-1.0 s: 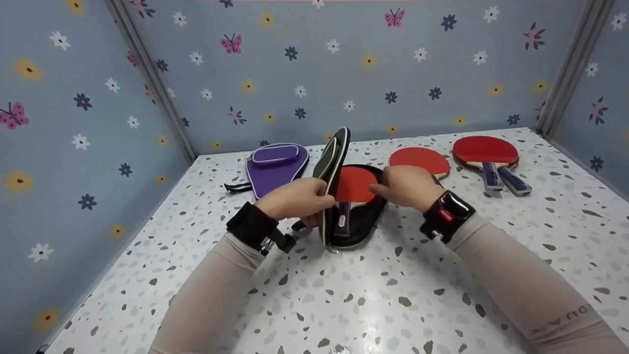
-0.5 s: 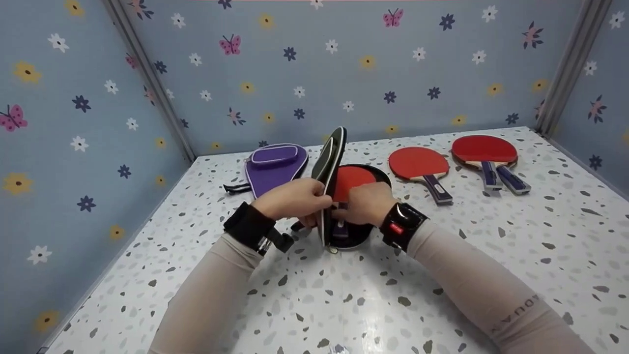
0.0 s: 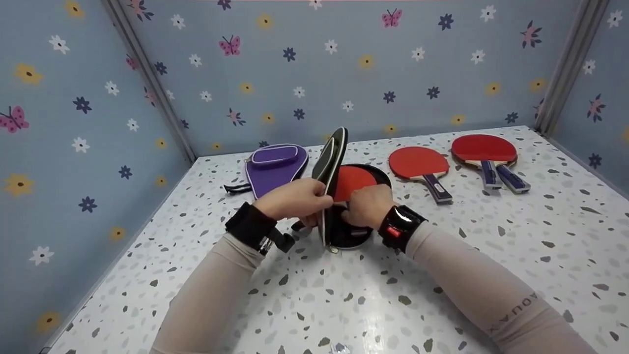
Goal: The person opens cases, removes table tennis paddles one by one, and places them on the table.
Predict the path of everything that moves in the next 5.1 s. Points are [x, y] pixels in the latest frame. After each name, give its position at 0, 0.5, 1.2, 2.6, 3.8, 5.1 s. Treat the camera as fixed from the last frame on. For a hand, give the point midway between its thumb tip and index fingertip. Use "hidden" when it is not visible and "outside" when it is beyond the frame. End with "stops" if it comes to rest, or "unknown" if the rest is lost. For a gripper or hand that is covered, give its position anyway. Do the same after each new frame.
olive green paddle case: [337, 193] [340, 195] [347, 196] [347, 197] [348, 197] [352, 198]
red table tennis paddle: [355, 188] [365, 175] [430, 154] [427, 160] [428, 162] [423, 160]
left hand: [318, 202] [319, 202] [319, 202] [320, 202] [321, 202] [339, 211]
right hand: [346, 211] [366, 194] [439, 173] [437, 177] [440, 180] [414, 163]

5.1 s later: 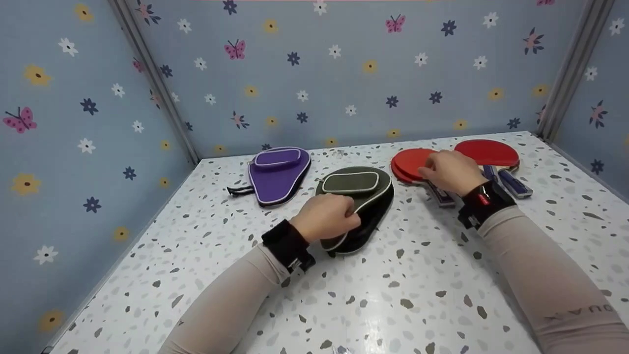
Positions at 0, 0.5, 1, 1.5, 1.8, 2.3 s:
olive green paddle case: [355, 202] [355, 203] [354, 204] [352, 191] [346, 177] [347, 168]
left hand: [342, 214] [351, 230] [345, 242] [352, 220] [352, 203] [352, 190]
right hand: [416, 167] [392, 172] stops

